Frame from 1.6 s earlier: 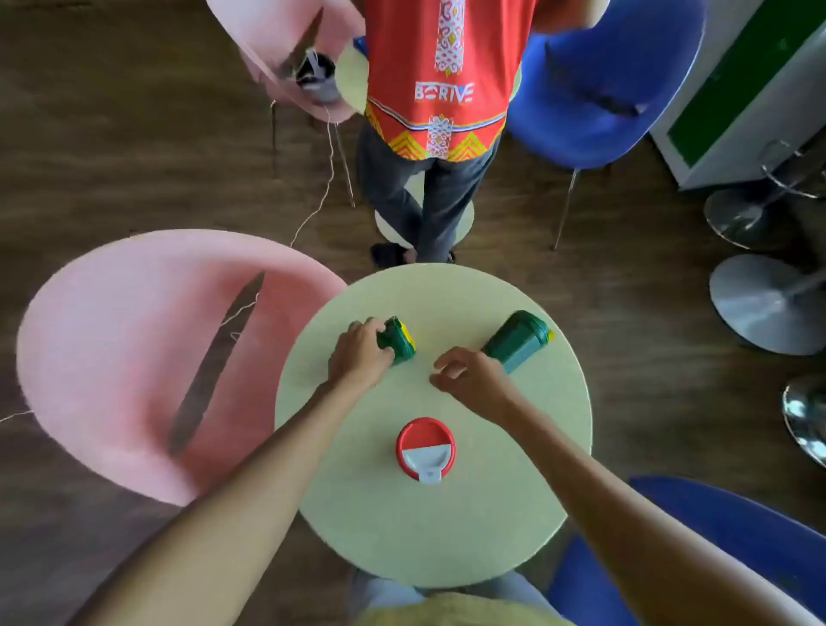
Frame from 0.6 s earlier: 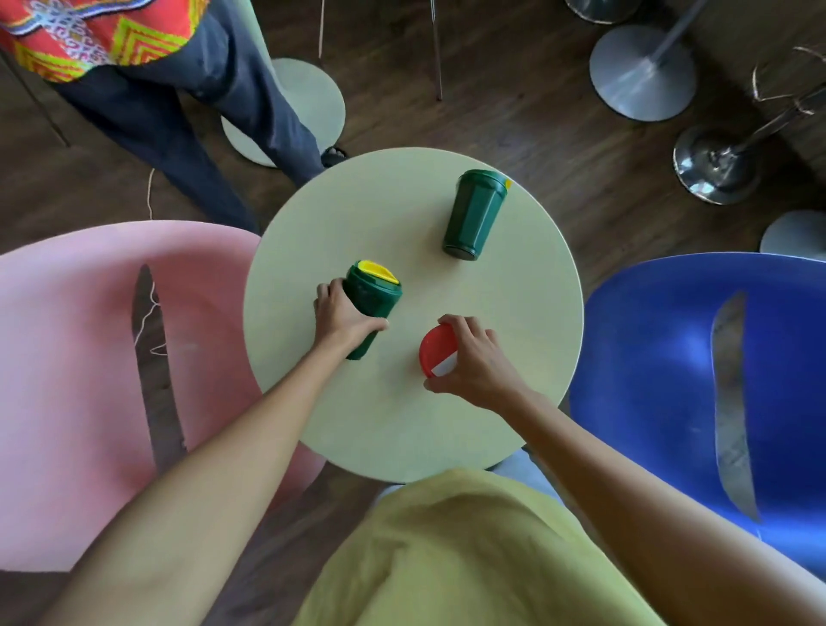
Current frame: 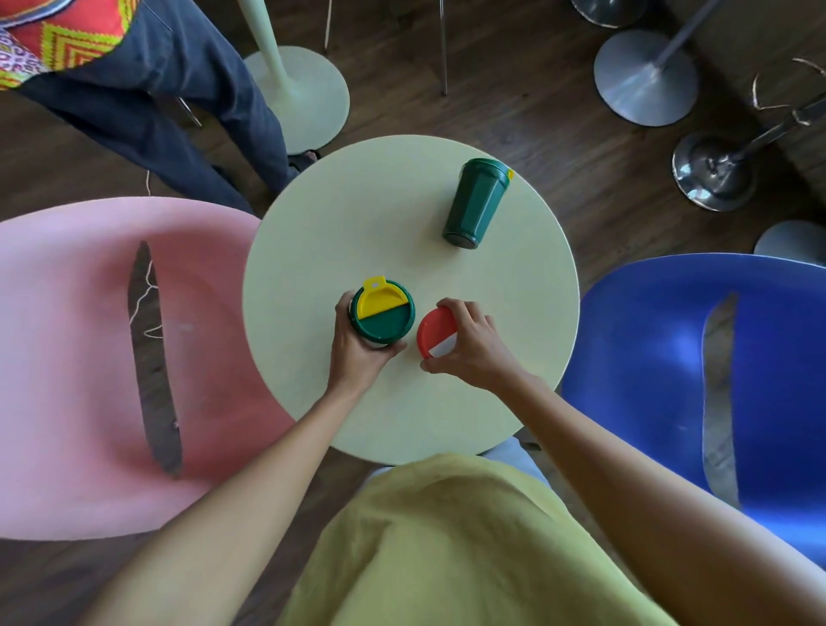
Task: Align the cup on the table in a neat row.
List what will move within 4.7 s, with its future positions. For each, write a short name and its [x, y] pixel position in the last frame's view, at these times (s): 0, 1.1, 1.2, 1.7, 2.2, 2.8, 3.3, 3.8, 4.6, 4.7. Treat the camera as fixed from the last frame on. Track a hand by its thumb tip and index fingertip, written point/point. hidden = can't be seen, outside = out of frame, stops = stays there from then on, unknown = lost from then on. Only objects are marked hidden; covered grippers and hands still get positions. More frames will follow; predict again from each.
green cup with yellow lid flap: [382, 314] [404, 291] stops
green cup with yellow lid flap: [476, 203] [476, 203] [476, 203] [476, 203] [476, 203] [476, 203] [476, 203] [476, 201] [467, 219] [466, 234]
left hand: [406, 345]/[359, 297] [402, 323]/[407, 256] [402, 323]/[406, 256] [409, 323]/[414, 253] [406, 324]/[412, 255] [404, 326]/[410, 255] [399, 287]/[387, 246] [393, 285]/[384, 272] [398, 287]/[381, 268] [401, 291]/[379, 267]
right hand: [421, 364]/[440, 301] [420, 364]/[454, 304] [420, 364]/[454, 303] [420, 364]/[454, 304] [419, 364]/[454, 303] [419, 364]/[455, 304] [456, 296]/[473, 282] [481, 190]/[511, 167] [468, 217]/[489, 182] [467, 249]/[485, 210]

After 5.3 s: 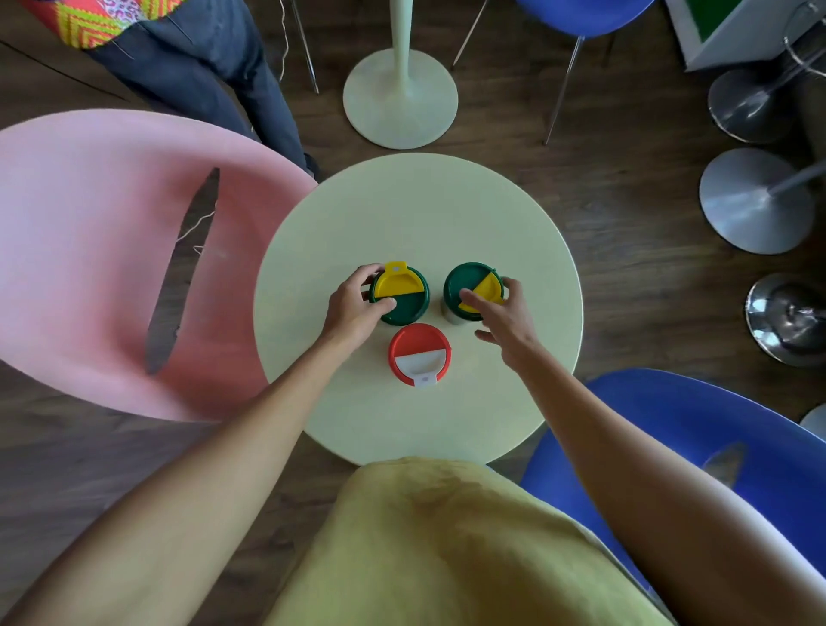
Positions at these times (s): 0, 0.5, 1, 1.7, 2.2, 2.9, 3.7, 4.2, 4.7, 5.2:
green cup with yellow lid flap: [472, 292] [459, 306] [462, 304] [462, 309] [462, 309] [461, 312] [459, 296] [446, 284] stops
left hand: [392, 303]/[386, 268] [393, 304]/[385, 268] [395, 300]/[386, 272] [395, 304]/[384, 276] [394, 304]/[384, 275] [393, 304]/[385, 274] [394, 305]/[387, 272] [385, 304]/[374, 271] [385, 300]/[372, 272] [385, 301]/[373, 278]
right hand: [461, 292]/[493, 282] [458, 313]/[460, 280] [464, 311]/[468, 277] [463, 317]/[466, 282] [463, 317]/[468, 284] [460, 315]/[467, 286] [465, 301]/[456, 267] [450, 287]/[433, 252] [477, 299]/[496, 296] [420, 342]/[436, 334]

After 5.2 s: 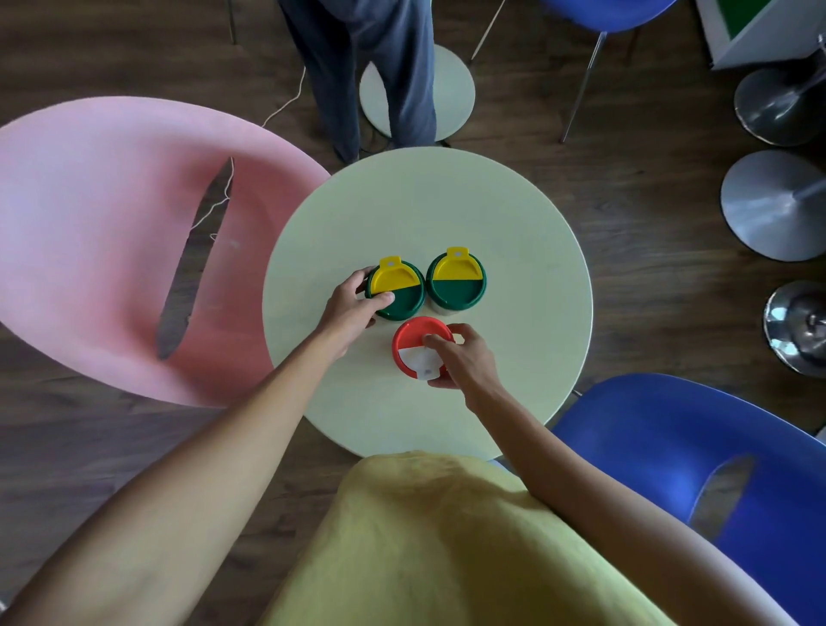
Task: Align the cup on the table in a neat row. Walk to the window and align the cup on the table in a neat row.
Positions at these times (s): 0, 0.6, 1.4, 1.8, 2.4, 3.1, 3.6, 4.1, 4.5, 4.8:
left hand: [393, 294]/[382, 271] [392, 294]/[383, 270] [383, 283]/[366, 259] [458, 282]/[471, 274] outside outside outside unknown
right hand: [426, 336]/[442, 329] [437, 336]/[448, 326] [454, 322]/[471, 323] [538, 333]/[538, 324] outside outside outside unknown

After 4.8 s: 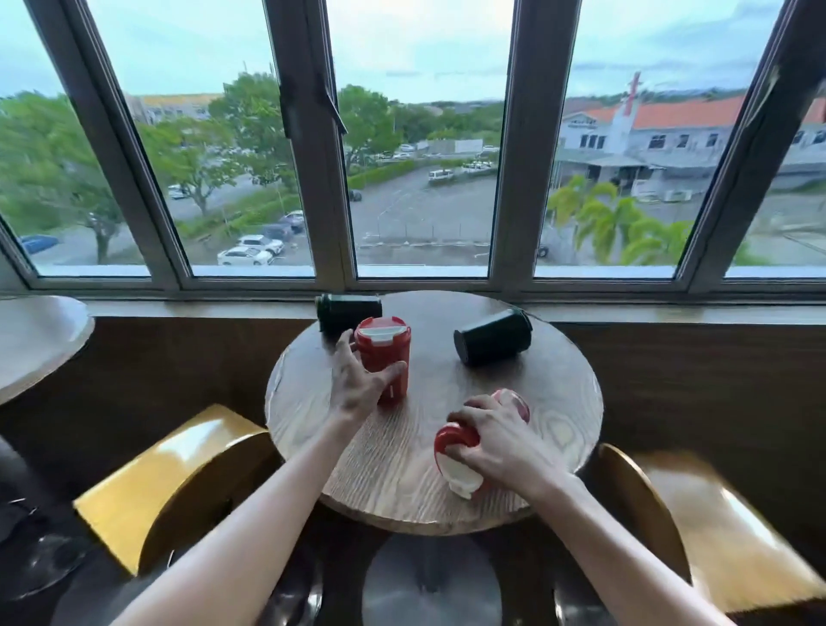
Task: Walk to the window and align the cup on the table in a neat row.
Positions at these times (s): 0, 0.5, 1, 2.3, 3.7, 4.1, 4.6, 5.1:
red cup with white lid flap: [479, 443] [466, 382] [447, 362] [447, 351] [452, 359] stops
green cup with yellow lid flap: [493, 338] [493, 338] [493, 338] [493, 338] [435, 317] [437, 316] [437, 316] [444, 313]
left hand: [407, 367]/[352, 330] [403, 378]/[370, 339] [398, 385]/[381, 347] [389, 324]/[376, 314] [456, 363]/[452, 334] [456, 363]/[452, 334] [455, 363]/[452, 333] [465, 354]/[453, 326]
right hand: [448, 443]/[445, 411] [447, 343]/[442, 353] [456, 313]/[450, 337] [502, 350]/[505, 329] [450, 335]/[421, 292] [435, 297]/[437, 309] [442, 310]/[439, 314] [444, 307]/[445, 313]

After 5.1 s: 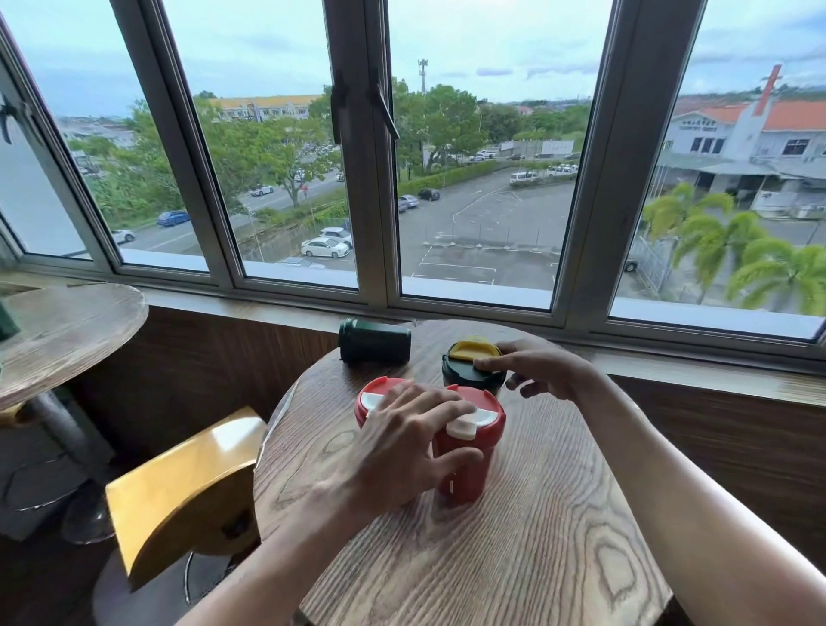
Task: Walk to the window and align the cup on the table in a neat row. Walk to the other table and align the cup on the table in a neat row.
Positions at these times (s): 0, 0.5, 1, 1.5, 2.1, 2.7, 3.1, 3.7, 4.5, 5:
red cup with white lid flap: [381, 410] [381, 410] [381, 410] [381, 410] [362, 423] [361, 423] [352, 420] [352, 420] hidden hidden
red cup with white lid flap: [466, 445] [451, 432] [451, 432] [451, 432] [451, 432] [451, 432] [451, 432] [451, 432] hidden hidden
green cup with yellow lid flap: [376, 342] [376, 342] [369, 341] [363, 340] [376, 368] [370, 369] [364, 367] [347, 369] hidden hidden
left hand: [482, 450]/[474, 401] [347, 350]/[349, 335] [354, 371]/[350, 314] [373, 360]/[383, 299] [381, 394]/[401, 341] [385, 408]/[413, 361] [374, 406]/[414, 363] [227, 343]/[239, 341] outside outside
right hand: [474, 364]/[475, 369] [427, 336]/[431, 322] [351, 387]/[366, 380] [352, 385]/[367, 383] [348, 398]/[371, 390] [348, 407]/[371, 391] [339, 399]/[371, 389] [232, 341]/[237, 340] outside outside

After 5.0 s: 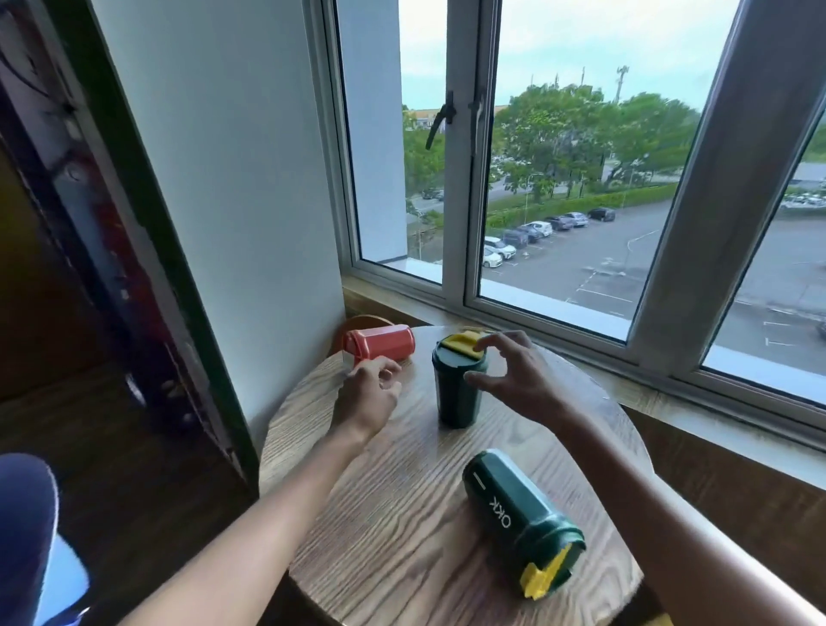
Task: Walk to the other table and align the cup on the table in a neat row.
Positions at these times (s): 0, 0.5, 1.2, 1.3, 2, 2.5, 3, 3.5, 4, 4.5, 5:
red cup with white lid flap: [381, 343] [377, 343] [405, 350] [403, 355] [400, 373] [412, 399] stops
green cup with yellow lid flap: [521, 519] [521, 519] [521, 519] [521, 519] [521, 519] [521, 519] [521, 519] [521, 519] [517, 522] [516, 474] [497, 413]
left hand: [399, 384]/[400, 371] [381, 358]/[336, 333] [406, 363]/[392, 305] [409, 367]/[398, 308] [416, 388]/[390, 355] [433, 421]/[400, 377] [438, 423]/[401, 374] [391, 342]/[394, 331] [451, 358]/[463, 350] [453, 351]/[463, 347] [453, 351]/[461, 343]
right hand: [467, 381]/[473, 356] [440, 375]/[448, 342] [440, 376]/[449, 344] [440, 376]/[449, 344] [470, 391]/[456, 349] [458, 388]/[453, 344] [460, 390]/[458, 345] [473, 373]/[485, 329] [501, 501]/[518, 474] [505, 500]/[537, 432] [477, 413]/[496, 354]

